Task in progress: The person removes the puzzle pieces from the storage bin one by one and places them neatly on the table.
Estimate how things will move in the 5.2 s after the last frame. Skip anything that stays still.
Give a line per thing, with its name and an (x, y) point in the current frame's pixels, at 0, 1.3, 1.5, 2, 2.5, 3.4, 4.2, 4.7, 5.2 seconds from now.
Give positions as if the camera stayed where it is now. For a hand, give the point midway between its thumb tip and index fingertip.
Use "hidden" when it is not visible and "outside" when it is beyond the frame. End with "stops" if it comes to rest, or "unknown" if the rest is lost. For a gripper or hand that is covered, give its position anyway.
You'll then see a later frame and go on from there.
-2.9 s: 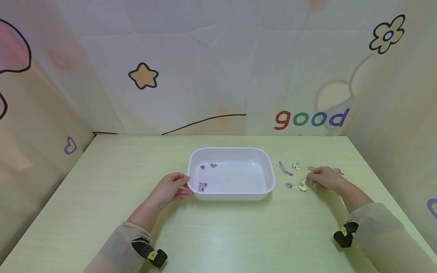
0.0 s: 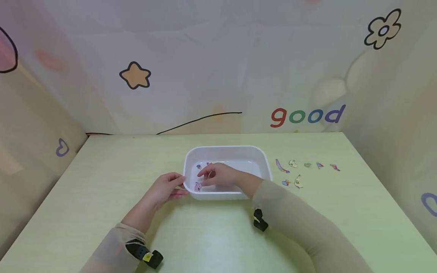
large pink and purple puzzle piece: (199, 186) (198, 182) (201, 181) (216, 177) (230, 177) (251, 173) (265, 173) (281, 172) (301, 176)
right hand: (204, 178) (206, 179) (208, 178) (223, 176) (236, 176) (255, 174) (268, 172) (282, 172) (301, 175)

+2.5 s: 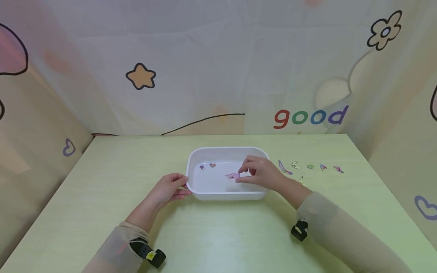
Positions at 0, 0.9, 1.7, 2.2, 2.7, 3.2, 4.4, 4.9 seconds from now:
large pink and purple puzzle piece: (233, 176) (254, 172) (268, 173) (283, 171) (304, 176) (315, 181) (316, 185) (316, 185)
right hand: (239, 176) (258, 173) (271, 172) (285, 172) (304, 176) (314, 179) (302, 168) (273, 159)

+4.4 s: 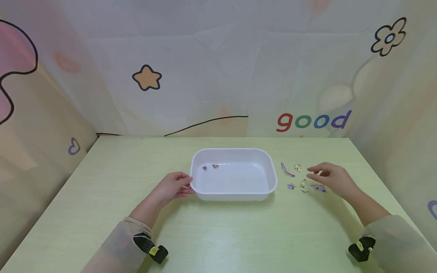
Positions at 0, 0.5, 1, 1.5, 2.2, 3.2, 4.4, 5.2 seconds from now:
small orange and purple puzzle piece: (215, 166) (215, 166) (215, 166) (215, 166) (215, 166) (217, 173) (216, 176) (220, 172)
right hand: (304, 171) (275, 162) (248, 158) (230, 157) (216, 159) (219, 172) (220, 175) (224, 171)

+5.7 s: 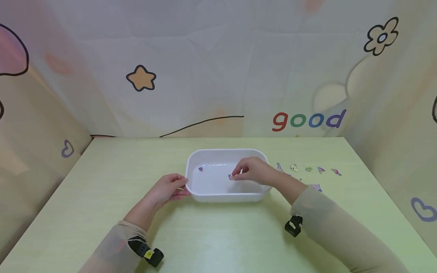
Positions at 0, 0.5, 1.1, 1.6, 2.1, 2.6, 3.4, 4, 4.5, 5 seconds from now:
small orange and purple puzzle piece: (231, 177) (252, 173) (271, 175) (283, 176) (298, 179) (313, 181) (325, 184) stops
right hand: (234, 175) (255, 173) (271, 173) (282, 175) (296, 178) (310, 180) (321, 183) (315, 178) (290, 166) (260, 158)

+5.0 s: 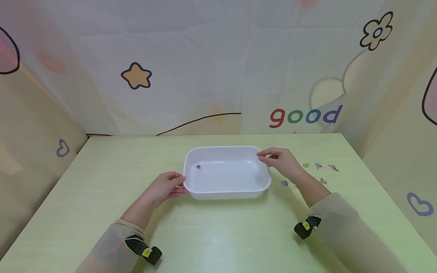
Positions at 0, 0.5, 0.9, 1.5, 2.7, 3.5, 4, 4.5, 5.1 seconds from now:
small purple puzzle piece: (198, 167) (198, 167) (198, 167) (198, 167) (202, 171) (205, 176) (208, 170) (222, 169) (236, 167)
right hand: (258, 156) (234, 154) (213, 154) (208, 165) (206, 172) (207, 177) (211, 170) (224, 170) (237, 169)

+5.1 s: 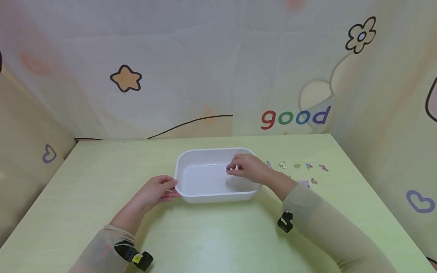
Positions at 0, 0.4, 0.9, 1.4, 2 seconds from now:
small purple puzzle piece: (228, 169) (240, 166) (254, 167) (276, 169) (310, 172)
right hand: (229, 171) (240, 168) (253, 168) (273, 169) (303, 171)

